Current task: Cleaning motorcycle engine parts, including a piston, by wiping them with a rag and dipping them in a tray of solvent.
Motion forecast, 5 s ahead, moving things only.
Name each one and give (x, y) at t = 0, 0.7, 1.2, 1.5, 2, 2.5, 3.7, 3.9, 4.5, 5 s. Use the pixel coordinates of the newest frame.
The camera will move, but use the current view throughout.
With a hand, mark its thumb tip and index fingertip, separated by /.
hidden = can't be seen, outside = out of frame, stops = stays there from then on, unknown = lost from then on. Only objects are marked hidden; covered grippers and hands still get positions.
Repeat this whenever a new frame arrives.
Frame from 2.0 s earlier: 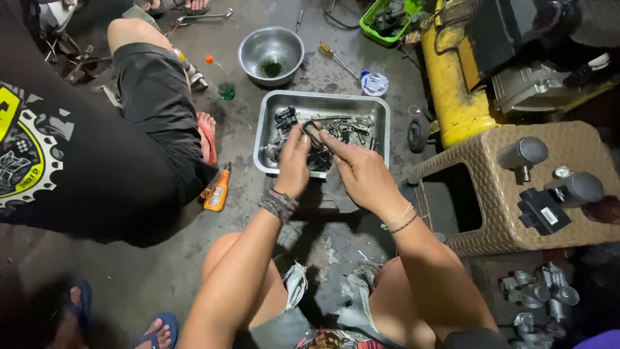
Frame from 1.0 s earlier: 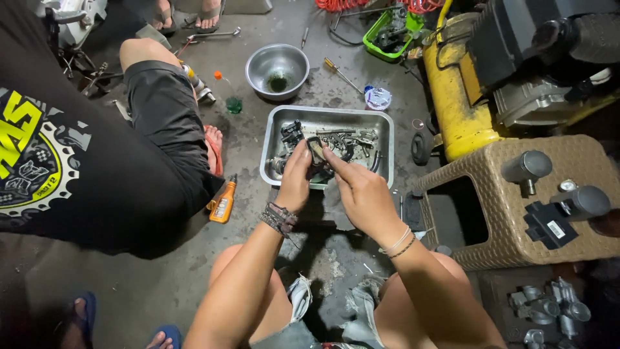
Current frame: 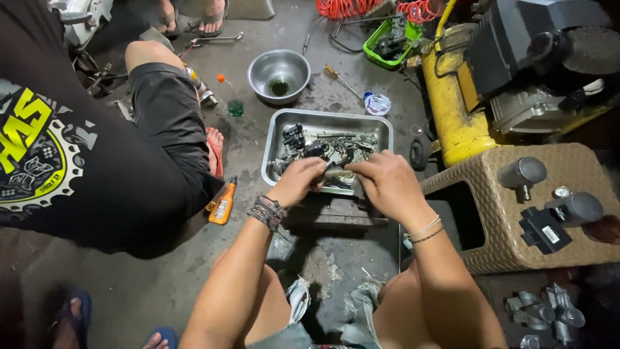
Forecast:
small dark oblong metal engine part: (321, 169) (320, 172) (324, 170) (327, 169) (332, 168) (332, 175) (309, 157) (314, 159) hidden hidden
thin pale-handled brush: (338, 173) (340, 178) (339, 176) (338, 175) (343, 176) (344, 179) (361, 155) (357, 162) (344, 175) (345, 176)
grey rag: (360, 191) (360, 194) (357, 193) (358, 194) (352, 196) (352, 201) (377, 189) (372, 190) (364, 195) (364, 196)
left hand: (322, 167)/(329, 172) (322, 169)/(325, 176) (326, 166)/(326, 180) (323, 166)/(324, 179) (326, 165)/(334, 168) (330, 173)/(338, 172) (301, 148)/(313, 156) (307, 149)/(317, 156) (326, 165)/(335, 171) (325, 167)/(330, 165)
right hand: (360, 176)/(352, 173) (362, 179)/(356, 176) (358, 177)/(352, 173) (356, 177)/(353, 174) (353, 179)/(347, 166) (353, 185)/(347, 153) (382, 166)/(378, 137) (372, 171)/(366, 143) (364, 177)/(359, 150) (364, 178)/(359, 150)

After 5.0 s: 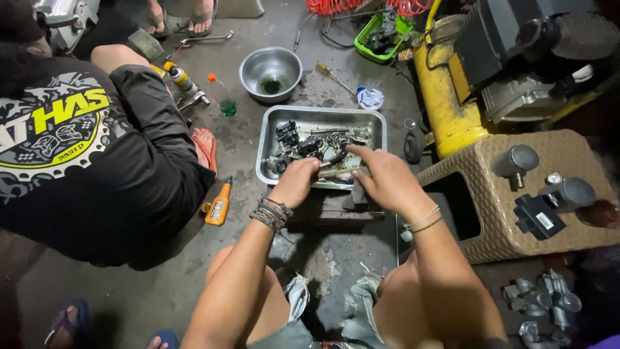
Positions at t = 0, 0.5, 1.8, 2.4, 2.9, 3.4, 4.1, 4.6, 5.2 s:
small dark oblong metal engine part: hidden (304, 157) (318, 163) (223, 128) (232, 130) (237, 132) (248, 138) (283, 148) (321, 155)
thin pale-handled brush: (338, 174) (355, 153) (361, 143) (301, 161) (311, 177) (350, 161) (352, 157) (361, 160) (379, 165)
grey rag: (357, 193) (373, 185) (372, 177) (315, 200) (330, 204) (361, 194) (359, 188) (374, 178) (330, 170)
left hand: (319, 165)/(324, 163) (296, 145)/(306, 150) (311, 155)/(324, 155) (213, 129)/(227, 119) (221, 129)/(236, 121) (225, 130)/(241, 123) (237, 134)/(253, 128) (272, 144)/(289, 138) (320, 160)/(332, 148)
right hand: (357, 175)/(352, 147) (373, 162)/(368, 137) (377, 153)/(372, 136) (323, 173)/(313, 160) (337, 180)/(333, 171) (375, 164)/(369, 157) (376, 155)/(371, 144) (389, 149)/(379, 130) (333, 180)/(327, 150)

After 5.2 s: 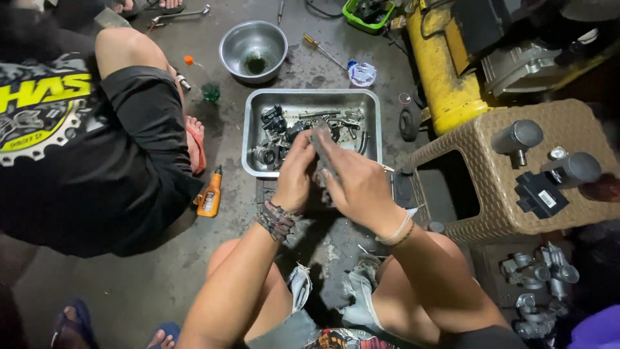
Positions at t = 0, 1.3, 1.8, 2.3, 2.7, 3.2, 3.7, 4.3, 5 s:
small dark oblong metal engine part: (314, 142) (302, 133) (280, 137) (298, 129) (271, 128) (293, 134) (268, 134) (267, 139) hidden
grey rag: (325, 160) (313, 171) (326, 176) (309, 169) (302, 191) (305, 143) (356, 185) (399, 133) (409, 132)
left hand: (313, 148)/(326, 134) (300, 149)/(305, 133) (268, 131)/(289, 129) (298, 145)/(301, 134) (259, 126)/(276, 121) (285, 134)/(299, 134) (256, 127)/(266, 125) (269, 141)/(264, 134) (272, 137)/(255, 134)
right hand: (328, 171)/(320, 138) (323, 180)/(306, 141) (342, 165)/(327, 124) (321, 179)/(304, 133) (320, 196)/(301, 148) (313, 183)/(291, 148) (376, 160)/(353, 115) (422, 117)/(418, 89) (432, 122)/(438, 87)

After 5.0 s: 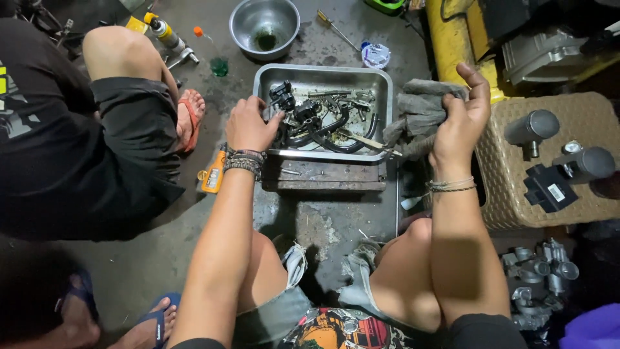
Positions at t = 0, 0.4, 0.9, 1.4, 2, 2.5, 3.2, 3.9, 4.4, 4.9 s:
grey rag: (422, 114) (439, 103) (444, 105) (445, 105) (447, 103) (400, 144) (385, 129) (369, 113) (359, 127) (348, 143)
silver rectangular metal cover: hidden hidden hidden hidden hidden hidden hidden (351, 90) (325, 102) (303, 112)
left hand: (279, 113)/(261, 109) (320, 135)/(326, 117) (333, 126)/(330, 128) (333, 123)/(331, 126) (297, 103)/(295, 95) (256, 85)/(251, 79) (276, 96)/(272, 90) (317, 110)/(320, 106) (316, 120)/(317, 104) (280, 101)/(297, 98)
right hand: (449, 104)/(459, 66) (475, 98)/(489, 62) (481, 91)/(499, 63) (479, 92)/(496, 63) (481, 90)/(499, 63) (414, 114)/(403, 92) (377, 101)/(378, 97) (368, 97)/(363, 92) (341, 111)/(334, 105) (351, 116)/(345, 102)

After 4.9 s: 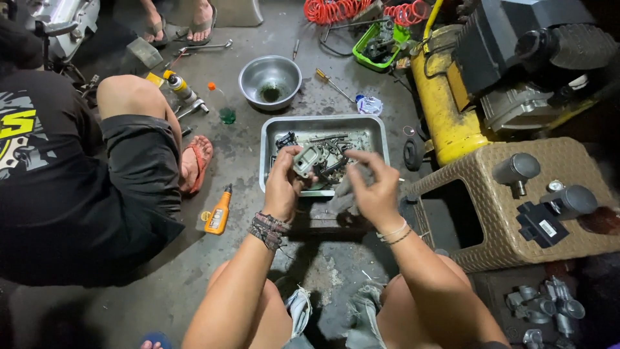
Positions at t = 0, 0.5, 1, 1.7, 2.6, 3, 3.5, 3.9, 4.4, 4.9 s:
grey rag: (349, 189) (329, 191) (348, 177) (362, 170) (313, 179) (323, 188) (337, 174) (319, 179) (322, 201) (312, 186)
silver rectangular metal cover: (307, 162) (308, 169) (310, 176) (302, 171) (307, 177) (309, 180) (315, 181) (305, 181) (312, 172) (304, 170)
left hand: (287, 153)/(302, 150) (302, 175)/(323, 169) (281, 151)/(317, 173) (271, 151)/(307, 168) (291, 163)/(322, 166) (286, 156)/(318, 154) (283, 163)/(316, 154) (281, 164)/(315, 152) (288, 164)/(319, 152) (290, 167)/(314, 155)
right hand: (350, 165)/(345, 154) (322, 176)/(316, 171) (350, 166)/(343, 160) (371, 158)/(362, 155) (318, 187)/(311, 179) (328, 186)/(322, 180) (341, 171)/(341, 170) (317, 185)/(316, 178) (326, 199)/(325, 194) (317, 215)/(317, 195)

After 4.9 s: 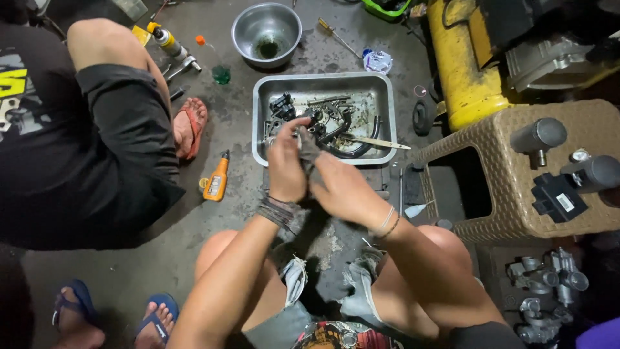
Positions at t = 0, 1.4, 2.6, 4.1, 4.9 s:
grey rag: (309, 155) (312, 146) (302, 150) (312, 141) (309, 166)
left hand: (282, 136)/(310, 120) (268, 127)/(310, 119) (264, 135)/(304, 121) (285, 136)/(316, 131) (285, 134)/(299, 116)
right hand: (315, 187)/(315, 165) (315, 164)/(304, 134) (313, 166)/(301, 138) (312, 170)/(301, 144) (311, 176)/(296, 154)

